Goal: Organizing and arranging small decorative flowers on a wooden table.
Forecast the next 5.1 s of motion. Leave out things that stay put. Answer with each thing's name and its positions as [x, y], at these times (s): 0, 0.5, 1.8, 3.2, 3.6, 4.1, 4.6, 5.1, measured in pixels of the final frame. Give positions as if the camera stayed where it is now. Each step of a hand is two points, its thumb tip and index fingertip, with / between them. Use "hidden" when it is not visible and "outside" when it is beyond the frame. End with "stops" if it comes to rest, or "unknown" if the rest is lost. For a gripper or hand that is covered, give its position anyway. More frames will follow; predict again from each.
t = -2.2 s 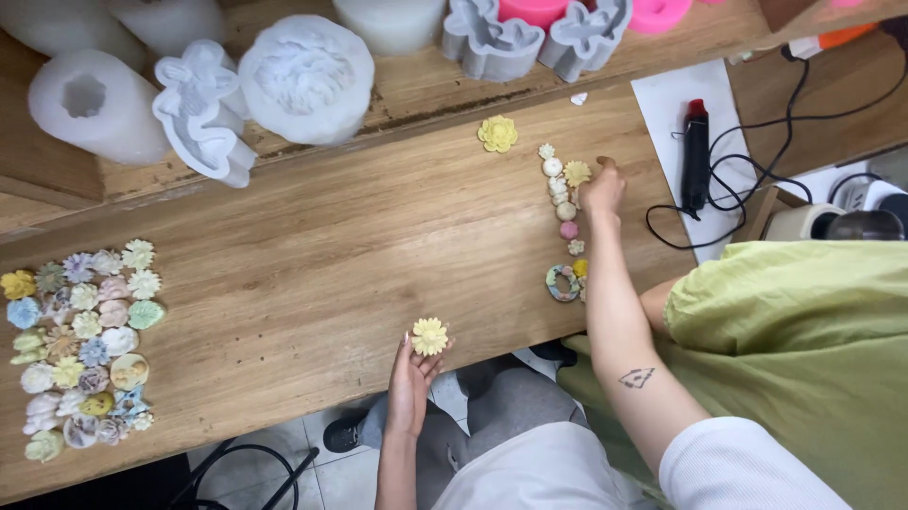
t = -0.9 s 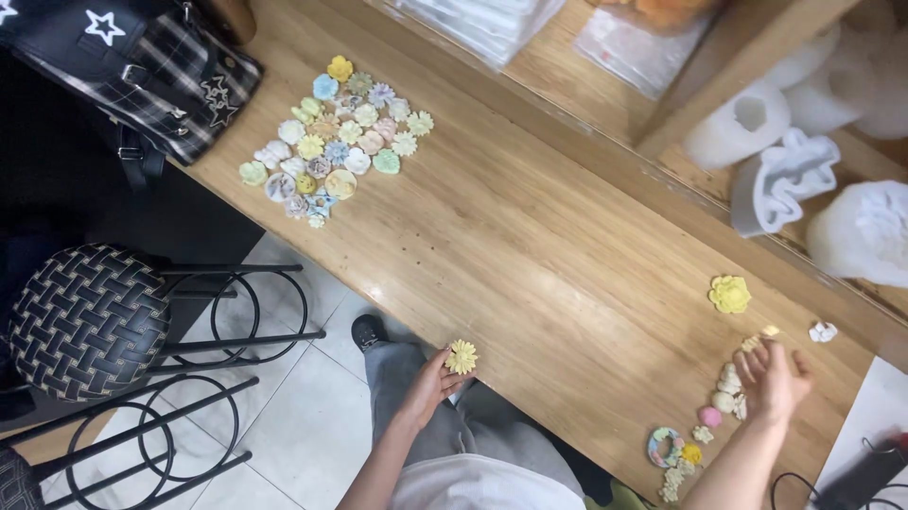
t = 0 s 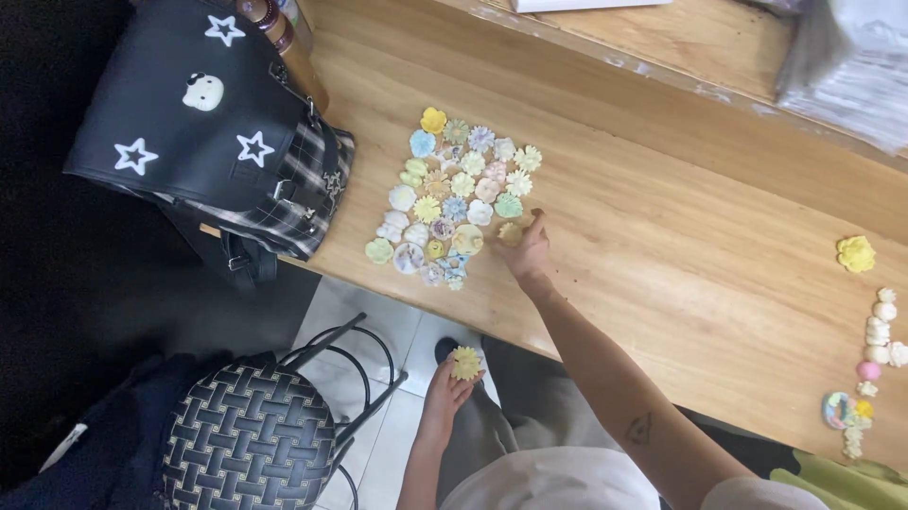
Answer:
yellow daisy ornament: [465, 363] [448, 334] [482, 256] [491, 240] stops
pale yellow layered flower ornament: [509, 232] [488, 235] [499, 214] stops
white rose ornament: [898, 354] [898, 354] [898, 354] [898, 354] [898, 354] [898, 354] [898, 354] [880, 323]
left hand: [448, 362]/[461, 352] [436, 340]/[451, 338] [476, 278]/[492, 286] [481, 287]/[490, 291] [543, 340]/[549, 342] [559, 346]/[561, 350] [683, 367]/[680, 370] [646, 377]/[642, 376]
right hand: [490, 239]/[533, 210] [496, 250]/[521, 225] [497, 270]/[496, 265] [508, 278]/[513, 267] [619, 340]/[624, 328] [804, 380]/[823, 369] [865, 354]/[897, 330] [863, 334]/[883, 308]

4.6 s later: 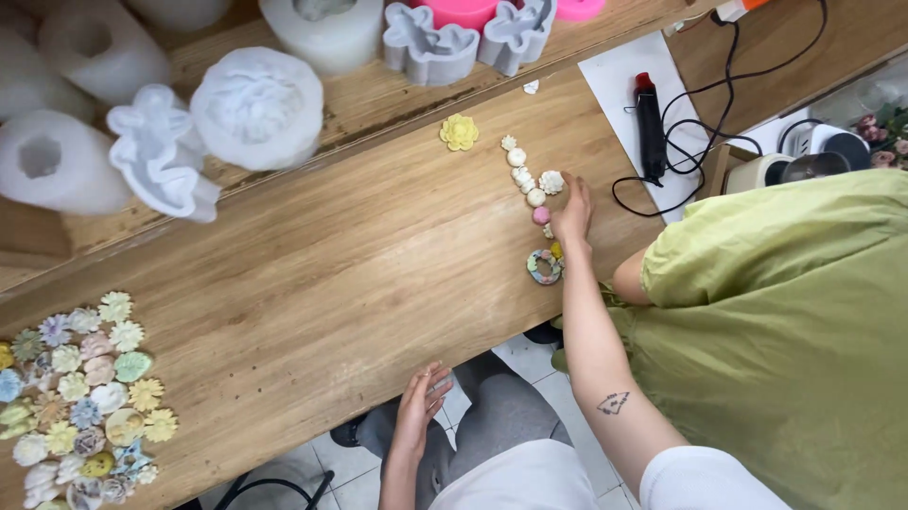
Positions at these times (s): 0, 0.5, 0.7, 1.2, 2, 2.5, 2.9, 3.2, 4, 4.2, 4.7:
white rose ornament: [552, 181] [555, 173] [565, 176] [428, 231] [168, 489] [166, 466] [176, 450] stops
left hand: [424, 373]/[438, 365] [411, 402]/[421, 392] [409, 411]/[420, 400] [388, 440]/[397, 430] [285, 501]/[298, 484] [273, 502]/[290, 486] [271, 493]/[289, 478] [293, 465]/[309, 455] [260, 423]/[269, 417] [258, 425]/[267, 419] [300, 432]/[315, 423]
right hand: [565, 208]/[565, 171] [559, 187]/[551, 157] [559, 181]/[574, 155] [429, 236]/[444, 210] [190, 492]/[154, 478] [186, 471]/[148, 460] [191, 468]/[165, 445] [270, 443]/[251, 417] [251, 416]/[233, 375] [246, 418]/[234, 376] [340, 385]/[336, 353]

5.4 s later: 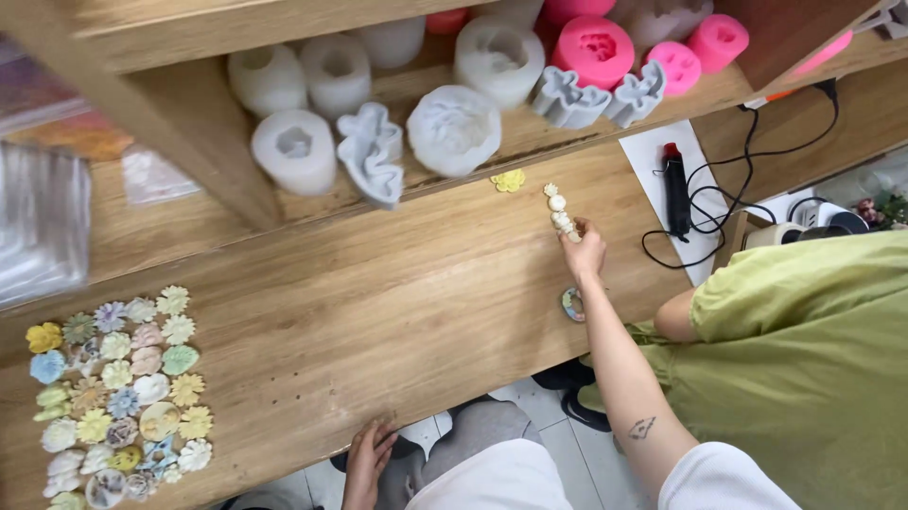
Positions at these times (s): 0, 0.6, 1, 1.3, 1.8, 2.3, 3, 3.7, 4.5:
small white figurine ornament: [563, 222] [543, 207] [543, 192] [462, 231] [292, 301] [209, 301] [202, 301] [192, 299] [181, 316]
left hand: [370, 427]/[379, 423] [392, 420]/[398, 415] [398, 414]/[405, 409] [399, 406]/[402, 403] [319, 444]/[331, 438] outside/[286, 507] [237, 492]/[256, 482] [255, 481]/[270, 476] [337, 406]/[347, 407]
right hand: [559, 232]/[577, 219] [537, 210]/[558, 185] [534, 202]/[553, 177] [458, 236]/[466, 218] [281, 298]/[291, 289] [200, 297]/[210, 283] [217, 315]/[202, 286] [202, 314]/[206, 282] [517, 253]/[531, 239]

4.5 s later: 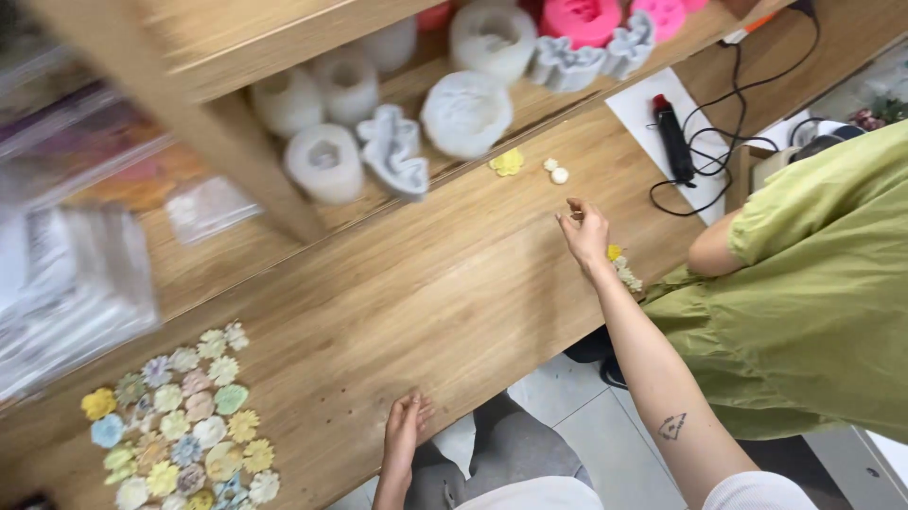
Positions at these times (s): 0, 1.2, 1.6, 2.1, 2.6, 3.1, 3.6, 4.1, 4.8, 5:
tiny cream daisy ornament: [550, 164] [548, 163] [542, 171] [457, 262] [359, 355] [338, 364] [316, 374] [316, 374] [322, 373] [297, 370]
small white pumpkin-shaped ornament: [559, 176] [560, 168] [556, 174] [472, 262] [364, 364] [260, 378] [220, 398] [218, 391] [205, 411] [205, 411]
left hand: [416, 398]/[424, 398] [475, 390]/[469, 384] [486, 396]/[478, 388] [469, 398]/[465, 391] [390, 453]/[389, 448] [333, 500]/[331, 494] outside/[329, 506] [332, 509]/[333, 499] [347, 499]/[347, 493] [318, 468]/[304, 462]
right hand: [557, 216]/[568, 199] [544, 172]/[555, 159] [545, 178]/[553, 164] [463, 267]/[466, 253] [361, 365]/[357, 344] [273, 374]/[273, 342] [261, 390]/[249, 355] [264, 371]/[250, 345] [330, 379]/[327, 360] [304, 377]/[305, 357]

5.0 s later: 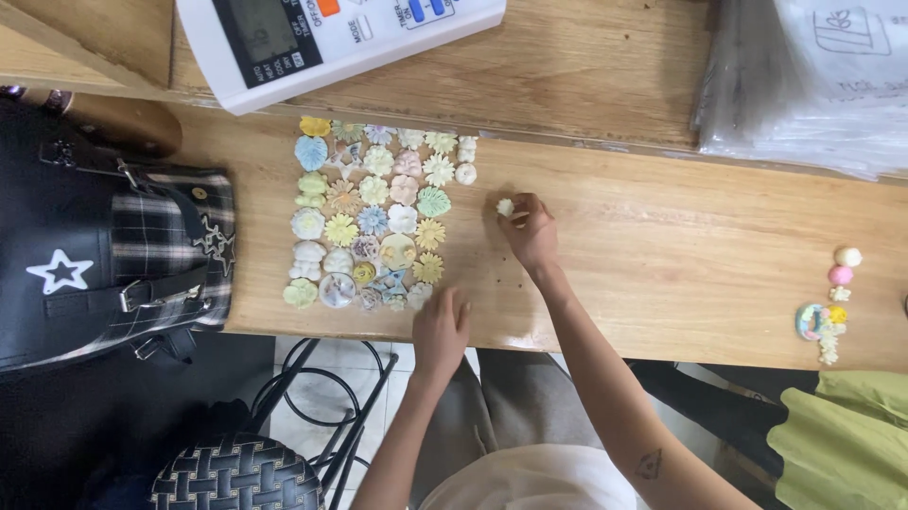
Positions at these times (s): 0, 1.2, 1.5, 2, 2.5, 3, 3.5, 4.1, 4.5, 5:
tiny cream daisy ornament: [505, 207] [457, 170] [449, 169] [439, 163] [462, 170] [451, 169] [468, 153] stops
small white pumpkin-shaped ornament: [465, 173] [465, 173] [465, 173] [465, 173] [465, 173] [465, 173] [441, 189] [449, 178] [469, 168] [469, 168]
left hand: [466, 304]/[455, 289] [449, 199]/[432, 191] [450, 199]/[432, 191] [452, 212]/[434, 194] [448, 224]/[431, 211] [448, 227]/[435, 221] [448, 234]/[434, 224] [448, 241]/[436, 229] [458, 255]/[445, 243] [536, 333]/[532, 314]
right hand: [499, 217]/[513, 200] [465, 179]/[466, 167] [455, 172]/[462, 166] [436, 182]/[447, 162] [481, 176]/[484, 172] [467, 178]/[464, 170] [466, 201]/[476, 173] [457, 195]/[480, 163] [472, 213]/[493, 177] [608, 337]/[630, 318]

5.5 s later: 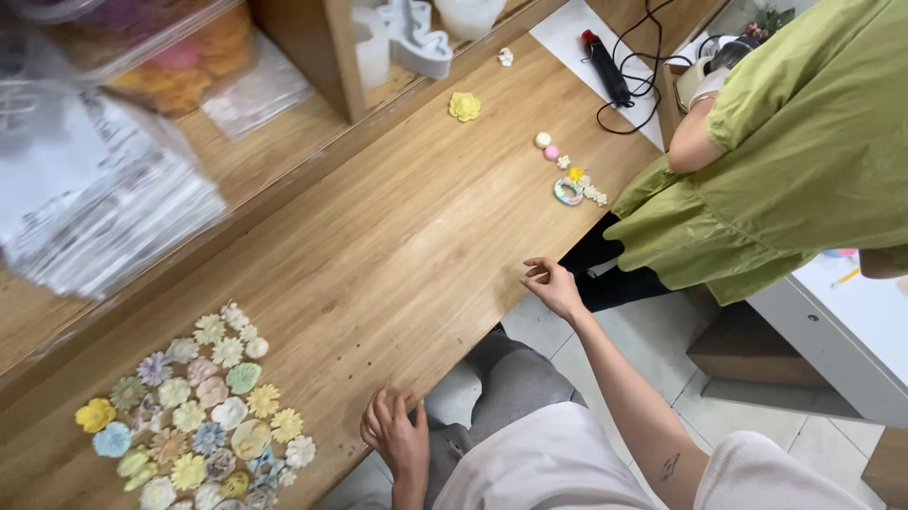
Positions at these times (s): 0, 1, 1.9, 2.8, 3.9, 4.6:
tiny cream blossom ornament: [563, 162] [549, 181] [277, 378] [218, 403] [253, 392] [253, 392]
left hand: [421, 405]/[405, 398] [491, 344]/[477, 340] [396, 449]/[379, 445] [358, 487]/[342, 482] [434, 387]/[424, 374] [492, 343]/[479, 340]
right hand: [524, 281]/[528, 265] [546, 181]/[554, 171] [295, 375]/[285, 362] [273, 378]/[271, 347] [502, 301]/[504, 287] [504, 172]/[518, 137]

